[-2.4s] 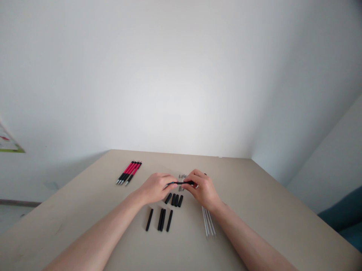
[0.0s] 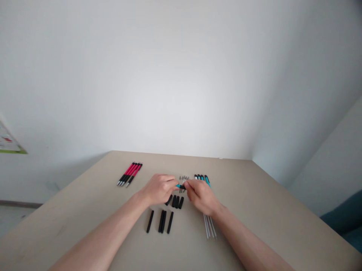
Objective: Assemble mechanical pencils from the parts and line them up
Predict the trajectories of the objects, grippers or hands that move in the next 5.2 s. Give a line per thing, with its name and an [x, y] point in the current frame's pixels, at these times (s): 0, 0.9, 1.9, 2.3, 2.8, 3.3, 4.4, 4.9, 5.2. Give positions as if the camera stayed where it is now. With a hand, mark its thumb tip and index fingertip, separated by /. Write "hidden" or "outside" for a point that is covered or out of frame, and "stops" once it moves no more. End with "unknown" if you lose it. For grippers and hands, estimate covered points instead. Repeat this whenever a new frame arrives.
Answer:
turquoise mechanical pencil: [176, 186] [171, 180] [172, 182] [172, 182] [173, 184] [174, 183] [177, 181] [179, 179] [179, 179]
left hand: [177, 185]/[176, 188] [175, 179]/[174, 183] [177, 181]/[175, 186] [177, 182]/[176, 186] [179, 185]/[178, 186] [178, 184]/[179, 186] [175, 182]/[175, 182] [173, 179]/[173, 181] [172, 179]/[174, 178]
right hand: [188, 183]/[186, 191] [194, 183]/[186, 179] [189, 179]/[186, 180] [186, 182]/[184, 181] [186, 182]/[186, 189] [186, 182]/[187, 193] [191, 180]/[192, 191] [193, 178]/[194, 189] [193, 178]/[195, 190]

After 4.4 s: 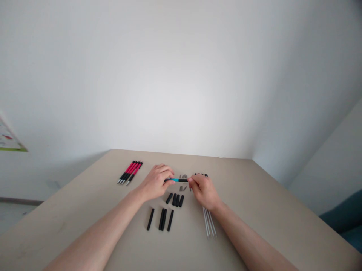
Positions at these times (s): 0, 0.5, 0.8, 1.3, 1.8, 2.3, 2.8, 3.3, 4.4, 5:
turquoise mechanical pencil: [176, 180] [178, 178] [179, 177] [181, 176] [181, 176] [182, 172] [178, 172] [176, 177] [178, 188] [179, 186]
left hand: [174, 180]/[174, 181] [172, 177]/[173, 180] [172, 177]/[173, 177] [171, 175]/[171, 180] [170, 176]/[172, 177] [168, 169]/[168, 169] [168, 165]/[166, 165] [167, 163]/[164, 159] [179, 178]/[179, 168] [180, 183]/[180, 164]
right hand: [190, 178]/[191, 190] [192, 177]/[193, 188] [192, 177]/[194, 188] [195, 175]/[195, 184] [194, 174]/[202, 188] [196, 174]/[197, 187] [189, 178]/[191, 185] [186, 182]/[186, 196] [175, 203]/[173, 202] [176, 200]/[175, 199]

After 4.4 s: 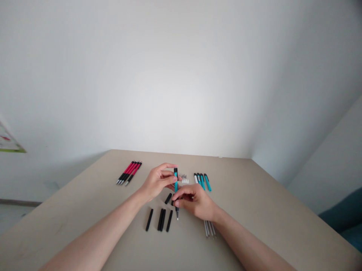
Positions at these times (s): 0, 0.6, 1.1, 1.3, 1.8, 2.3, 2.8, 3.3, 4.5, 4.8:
turquoise mechanical pencil: [176, 189] [178, 187] [178, 186] [179, 184] [145, 170] [141, 170] [139, 170] [140, 169] [137, 174] [137, 174]
turquoise pencil barrel: [208, 182] [208, 182] [208, 182] [208, 182] [208, 182] [208, 182] [208, 182] hidden [183, 179] [181, 182]
silver cone pencil tip: [178, 218] [179, 212] [179, 211] [179, 207] hidden hidden hidden hidden [131, 186] [131, 186]
left hand: [178, 178]/[178, 168] [179, 183]/[179, 164] [180, 182]/[179, 166] [181, 181]/[182, 182] [146, 171]/[146, 172] [140, 172]/[140, 171] [136, 171]/[136, 170] [138, 171]/[134, 168] [173, 181]/[177, 169] [176, 184]/[178, 184]
right hand: [174, 204]/[173, 202] [175, 201]/[174, 199] [176, 199]/[174, 198] [176, 195]/[173, 191] [180, 190]/[176, 186] [181, 190]/[176, 187] [181, 190]/[176, 189] [199, 174]/[194, 172] [188, 179]/[185, 175] [184, 183]/[182, 182]

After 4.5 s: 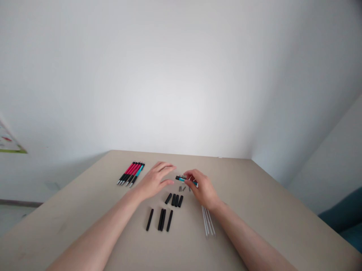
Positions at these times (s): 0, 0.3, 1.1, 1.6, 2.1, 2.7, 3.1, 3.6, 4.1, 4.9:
turquoise pencil barrel: [183, 179] [181, 182] [172, 178] [171, 180] [171, 181] [169, 173] stops
white refill tube: [211, 221] [211, 221] [211, 221] [211, 221] [211, 221] [211, 221] [211, 221] [211, 221] [213, 217] [200, 217]
left hand: [173, 181]/[177, 169] [177, 184]/[178, 184] [171, 180]/[175, 179] [170, 181]/[174, 181] [170, 182]/[174, 182] [169, 174]/[170, 177] stops
right hand: [188, 179]/[185, 176] [184, 183]/[182, 182] [193, 179]/[190, 178] [195, 185]/[189, 184] [193, 189]/[188, 190] [197, 181]/[193, 182] [197, 179]/[194, 179] [210, 197]/[209, 198] [212, 198]/[210, 197] [198, 198]/[197, 200]

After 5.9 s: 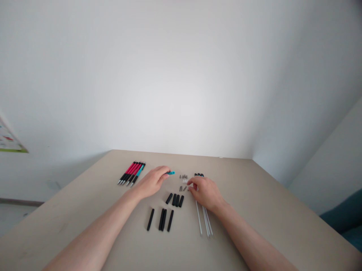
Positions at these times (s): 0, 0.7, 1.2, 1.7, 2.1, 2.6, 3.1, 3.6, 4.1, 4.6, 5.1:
turquoise pencil barrel: [169, 173] [169, 174] [170, 177] [172, 177] [174, 180] [174, 179] [173, 178] [173, 178] [173, 179] [174, 181] [175, 182]
small metal spring: [189, 190] [187, 189] [186, 188] [185, 175] [185, 177] [185, 177] hidden hidden hidden hidden hidden
left hand: [169, 174]/[173, 175] [167, 175]/[173, 175] [168, 176]/[175, 177] [171, 178]/[174, 180] [173, 181]/[178, 180] [173, 180]/[177, 179] [172, 179]/[177, 178] [172, 180]/[176, 179] [172, 180]/[177, 179] [174, 182]/[179, 181] [174, 183]/[179, 182]
right hand: [192, 187]/[188, 186] [190, 188]/[185, 186] [188, 188]/[186, 190] [190, 178]/[184, 175] [189, 178]/[183, 177] [190, 178]/[185, 178] [188, 187]/[186, 188] [193, 182]/[186, 182] [192, 180]/[189, 182] [187, 180]/[184, 177] [186, 180]/[183, 181]

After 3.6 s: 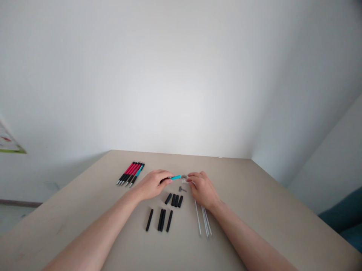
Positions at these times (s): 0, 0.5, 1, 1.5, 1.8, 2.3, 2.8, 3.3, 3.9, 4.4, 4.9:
white refill tube: [198, 217] [198, 217] [198, 217] [198, 217] [198, 217] [198, 217] [198, 217] [197, 218] [184, 226] [191, 179] [190, 179]
right hand: [192, 182]/[186, 183] [191, 180]/[188, 182] [186, 180]/[183, 177] [186, 181]/[182, 181] [186, 182]/[181, 175] [187, 181]/[181, 173] [193, 182]/[186, 181] [200, 206]/[194, 207] [195, 216]/[190, 221] [190, 182]/[186, 183] [188, 181]/[186, 182]

